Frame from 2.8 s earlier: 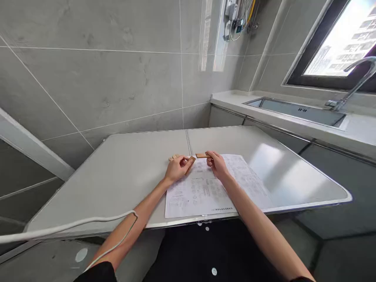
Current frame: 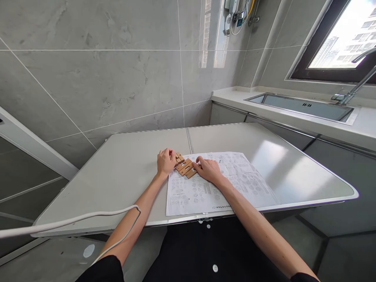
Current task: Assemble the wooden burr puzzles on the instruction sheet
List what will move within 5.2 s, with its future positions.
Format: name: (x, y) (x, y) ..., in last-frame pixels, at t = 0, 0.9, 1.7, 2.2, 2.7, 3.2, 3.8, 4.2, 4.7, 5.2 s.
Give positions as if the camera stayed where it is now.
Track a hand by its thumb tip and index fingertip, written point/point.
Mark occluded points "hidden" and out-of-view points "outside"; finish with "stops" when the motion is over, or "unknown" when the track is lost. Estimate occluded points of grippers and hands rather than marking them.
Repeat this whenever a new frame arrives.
left hand: (174, 152)/(175, 155) (169, 151)/(171, 154) (169, 151)/(171, 153) (169, 151)/(170, 153) (169, 151)/(171, 153) (170, 151)/(171, 153) (170, 152)/(171, 154) (175, 152)/(173, 154) (185, 160)/(178, 154) (183, 159)/(176, 154)

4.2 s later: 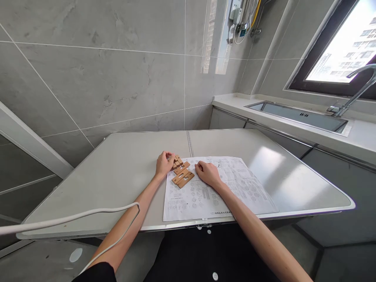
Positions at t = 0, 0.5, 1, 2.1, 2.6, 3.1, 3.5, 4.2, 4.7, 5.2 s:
small notched wooden burr puzzle: (176, 162) (176, 160) (175, 159) (195, 172) (206, 182) (207, 179) (203, 176) (202, 181) stops
left hand: (175, 154)/(172, 156) (184, 163)/(177, 156) (182, 162)/(175, 157) (203, 180)/(199, 163) (209, 197)/(208, 174) (208, 188)/(205, 167) (206, 181)/(203, 164) (207, 185)/(202, 179) (208, 187)/(206, 182) (208, 184)/(207, 181)
right hand: (197, 166)/(200, 172) (197, 166)/(200, 172) (196, 166)/(198, 172) (200, 159)/(190, 163) (211, 174)/(202, 174) (216, 172)/(209, 175) (206, 182)/(202, 175) (204, 187)/(207, 173) (205, 187)/(208, 174) (206, 188)/(210, 174)

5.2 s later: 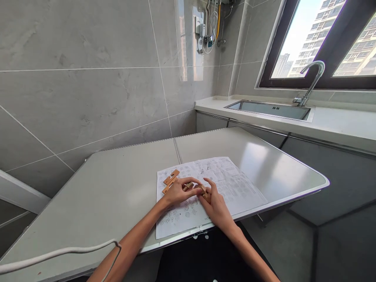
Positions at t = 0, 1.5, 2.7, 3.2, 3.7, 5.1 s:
small notched wooden burr puzzle: (196, 189) (192, 183) (203, 179) (204, 181) (205, 182) (192, 172)
left hand: (202, 190)/(201, 187) (184, 170)/(193, 177) (202, 188)/(198, 183) (203, 191)/(198, 187) (203, 193)/(199, 190) (191, 172)/(196, 175)
right hand: (201, 195)/(203, 179) (209, 186)/(205, 185) (210, 186)/(207, 185) (208, 187)/(208, 188) (208, 188)/(211, 189) (215, 184)/(211, 191)

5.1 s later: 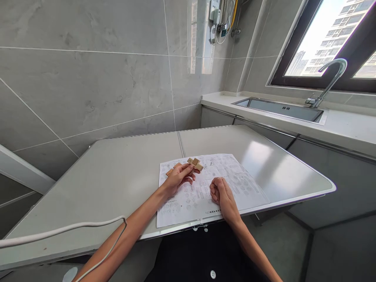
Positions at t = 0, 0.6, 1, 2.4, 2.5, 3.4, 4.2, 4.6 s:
small notched wooden burr puzzle: (195, 165) (195, 165) (198, 170) (203, 182) (203, 181) (204, 179) (218, 158) (228, 156)
left hand: (194, 165)/(199, 169) (194, 166)/(193, 172) (199, 170)/(197, 168) (208, 197)/(206, 177) (209, 197)/(206, 176) (209, 192)/(209, 173) (194, 169)/(192, 162) (188, 169)/(185, 163)
right hand: (218, 178)/(213, 186) (213, 181)/(210, 184) (209, 182)/(212, 186) (209, 183)/(212, 190) (210, 183)/(213, 190) (212, 182)/(208, 185) (223, 156)/(224, 166) (232, 155)/(232, 161)

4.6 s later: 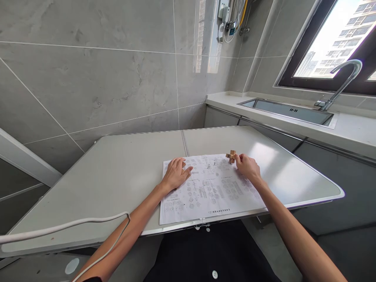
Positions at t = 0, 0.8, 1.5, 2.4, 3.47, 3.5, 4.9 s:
left hand: (191, 167)/(188, 161) (178, 160)/(181, 162) (172, 159)/(174, 160) (171, 162)/(175, 160) (175, 164)/(172, 168) (174, 164)/(172, 167) (177, 181)/(166, 181)
right hand: (236, 155)/(236, 162) (238, 157)/(236, 167) (239, 156)/(237, 167) (237, 157)/(236, 167) (187, 179)/(188, 174) (185, 180)/(186, 174) (187, 185)/(189, 178)

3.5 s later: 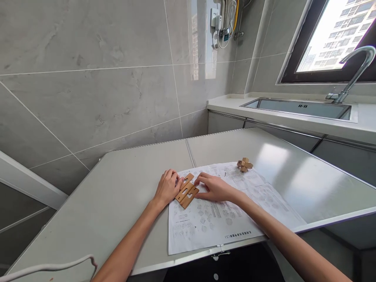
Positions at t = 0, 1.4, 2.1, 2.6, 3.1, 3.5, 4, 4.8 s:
flat slotted wooden piece: (190, 197) (193, 199) (189, 188) (190, 176) stops
flat slotted wooden piece: (184, 193) (185, 191) (185, 174) (183, 169) stops
left hand: (182, 177)/(180, 181) (187, 198)/(175, 198) (182, 175)/(184, 178) (180, 172)/(184, 171) (183, 176)/(185, 167) stops
right hand: (196, 196)/(196, 188) (199, 203)/(200, 193) (196, 186)/(199, 188) (197, 178)/(200, 183) stops

